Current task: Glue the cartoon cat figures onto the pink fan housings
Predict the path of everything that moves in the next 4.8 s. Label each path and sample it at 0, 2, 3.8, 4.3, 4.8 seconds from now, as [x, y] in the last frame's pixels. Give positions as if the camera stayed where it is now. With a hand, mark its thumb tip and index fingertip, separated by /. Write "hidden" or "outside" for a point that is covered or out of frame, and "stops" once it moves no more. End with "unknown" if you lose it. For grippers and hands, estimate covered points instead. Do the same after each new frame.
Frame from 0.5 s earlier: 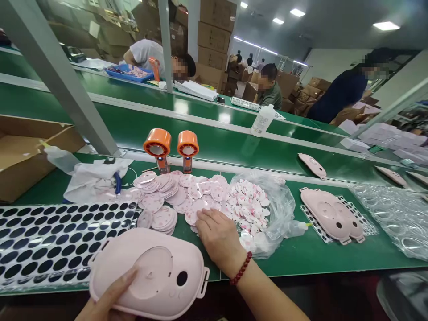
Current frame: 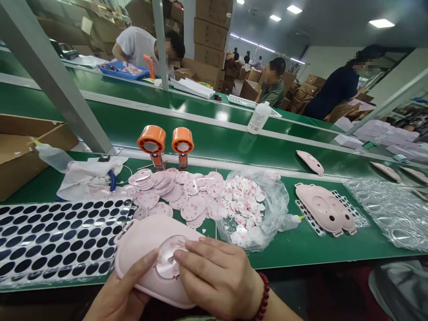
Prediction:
pink printed disc: [173, 256] [189, 234] hidden hidden hidden
glue squeeze bottle with yellow nozzle: [290, 222] [252, 250] [292, 208] stops
right hand: [184, 281]/[176, 280] [237, 257]/[241, 244] [284, 207]/[292, 207] [229, 212]/[221, 212] [227, 217]/[224, 215]

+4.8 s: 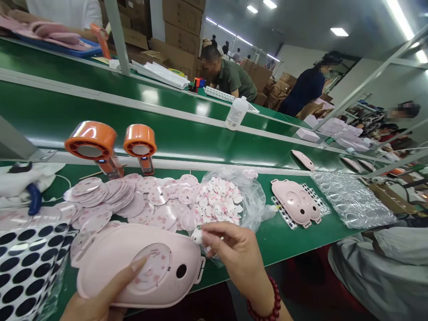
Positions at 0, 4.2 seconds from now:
pink fan housing: [292, 202] [124, 286]
right hand: [200, 235]/[196, 232] [157, 281]/[137, 275]

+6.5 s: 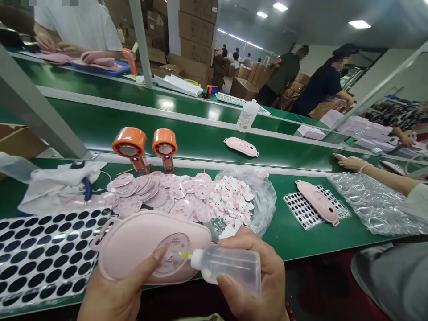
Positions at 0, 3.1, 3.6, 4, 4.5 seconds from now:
pink printed disc: [171, 253] hidden [168, 250] [162, 250] [166, 255]
white cartoon cat figure: hidden hidden [168, 248] [157, 256] [164, 256]
glue squeeze bottle with yellow nozzle: [227, 267] [278, 207] stops
right hand: [212, 272]/[217, 256] [218, 213]/[218, 215] [174, 261]/[165, 250] [166, 261]/[157, 258] [176, 252]/[176, 230]

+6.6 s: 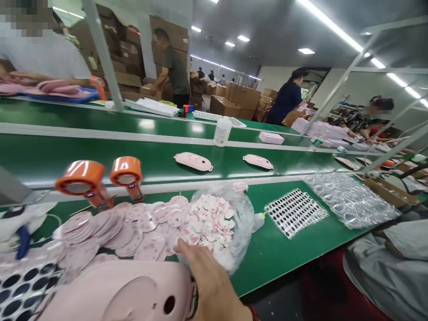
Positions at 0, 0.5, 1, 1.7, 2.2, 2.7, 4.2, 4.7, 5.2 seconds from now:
pink fan housing: [120, 294] [115, 311] outside [131, 315] hidden hidden [147, 300] [143, 299] [140, 298]
pink printed disc: hidden [158, 246] outside [143, 319] hidden hidden [140, 298] [141, 296] [142, 295]
glue squeeze bottle with yellow nozzle: [257, 221] [257, 221] [257, 221] [257, 221] [257, 221] [268, 234] [220, 264] [265, 218] [259, 220]
right hand: [164, 284]/[175, 239] [152, 265]/[144, 272] outside [151, 299]/[158, 271] [259, 241]/[269, 228] [265, 242]/[268, 223] [220, 263]/[219, 255] [259, 218]/[271, 213] [221, 230]/[217, 231]

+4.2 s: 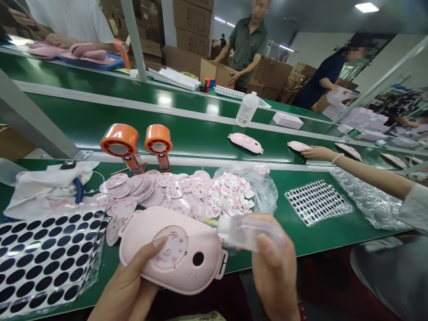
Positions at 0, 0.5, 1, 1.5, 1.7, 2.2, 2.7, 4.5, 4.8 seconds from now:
pink fan housing: [173, 250] [169, 249] [166, 248] [163, 246] [159, 248] [157, 251] [158, 257] [223, 129] [223, 129]
pink printed disc: [170, 247] [170, 246] [171, 245] [171, 244] [167, 248] [159, 255] [160, 261] hidden hidden
white cartoon cat figure: hidden hidden [235, 206] [210, 228] [186, 242] [159, 258] [164, 261] [237, 121] [237, 121]
glue squeeze bottle with yellow nozzle: [249, 233] [283, 201] [278, 200] stops
right hand: [251, 231]/[246, 225] [277, 200]/[289, 197] [240, 205]/[236, 205] [210, 229]/[209, 217] [176, 252]/[181, 238] [152, 270]/[155, 255] [163, 256]/[168, 236] unknown

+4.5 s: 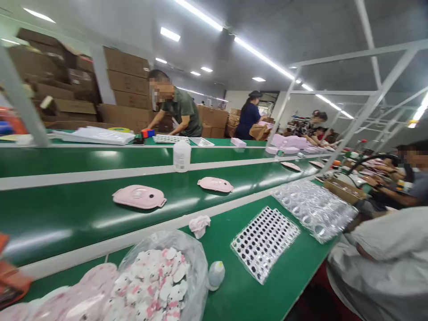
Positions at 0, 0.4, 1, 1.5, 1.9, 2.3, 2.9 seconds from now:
crumpled pale pink rag: [199, 225] [199, 225] [199, 225] [199, 224] [234, 227] [226, 257] [220, 253]

